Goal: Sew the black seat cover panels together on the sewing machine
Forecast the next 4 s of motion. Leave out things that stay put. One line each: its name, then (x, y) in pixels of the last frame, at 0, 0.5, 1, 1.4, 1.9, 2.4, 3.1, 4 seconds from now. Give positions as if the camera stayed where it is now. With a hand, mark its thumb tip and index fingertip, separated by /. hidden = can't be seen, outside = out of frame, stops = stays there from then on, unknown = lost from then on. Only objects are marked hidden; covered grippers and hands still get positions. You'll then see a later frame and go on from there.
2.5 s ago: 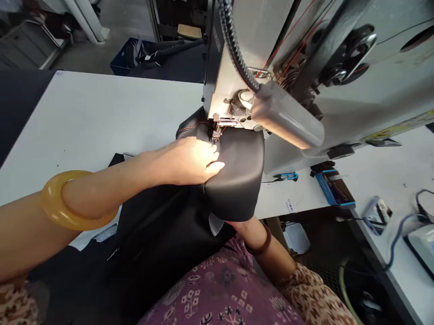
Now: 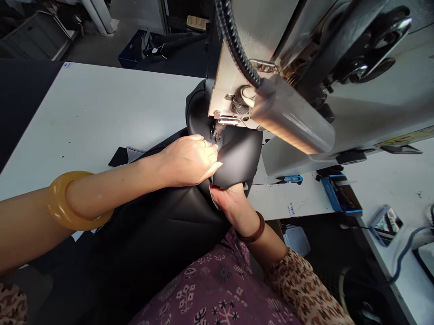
black seat cover: (180, 217) (174, 214) (168, 211) (169, 215) (165, 215) (163, 206) (161, 194) (157, 196)

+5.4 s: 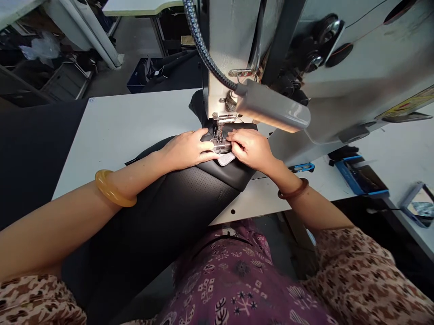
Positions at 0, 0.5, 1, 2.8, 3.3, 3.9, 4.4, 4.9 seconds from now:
black seat cover: (176, 199) (174, 195) (180, 195) (208, 152) (210, 152) (222, 157) (211, 153) (212, 152)

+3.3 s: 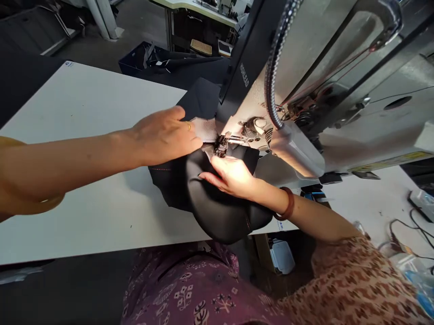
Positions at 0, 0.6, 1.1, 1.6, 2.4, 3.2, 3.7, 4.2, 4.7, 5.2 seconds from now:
black seat cover: (212, 167) (223, 175) (212, 168) (212, 166) (224, 178) (229, 178) (228, 178) stops
left hand: (189, 137)/(184, 147) (213, 166)/(215, 159) (195, 176)/(211, 167) (201, 170)/(217, 167) (199, 169)/(217, 161) (201, 166)/(216, 158) (199, 167)/(215, 157) (197, 168)/(214, 157) (198, 166)/(214, 157) (199, 164)/(214, 157)
right hand: (205, 178)/(214, 174) (224, 174)/(229, 173) (220, 173)/(218, 171) (219, 172)/(221, 174) (229, 153)/(225, 148) (225, 146)/(221, 143) (224, 144)/(219, 140) (224, 143)/(219, 138) (225, 143)/(223, 136) (226, 144)/(223, 137)

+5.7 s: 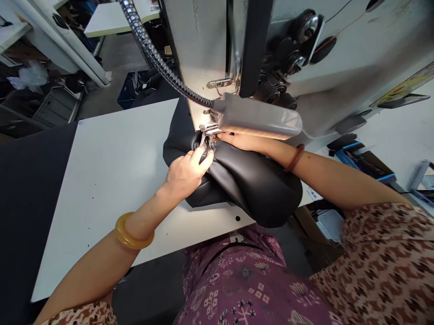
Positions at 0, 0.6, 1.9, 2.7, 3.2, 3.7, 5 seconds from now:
black seat cover: (229, 169) (225, 167) (222, 166) (213, 163) (220, 169) (219, 167) (228, 188)
blue thread snips: hidden (313, 161) (298, 158) (271, 146) (304, 183) stops
left hand: (196, 166)/(211, 153) (197, 169)/(210, 152) (231, 162)/(232, 160) (230, 164)/(237, 160) (214, 190)/(212, 178) (224, 202)/(225, 186) (193, 187)/(209, 174)
right hand: (217, 134)/(213, 130) (221, 138)/(216, 135) (296, 158)/(292, 162) (263, 152)/(276, 157) (280, 164)/(279, 162) (255, 144)/(254, 151) unknown

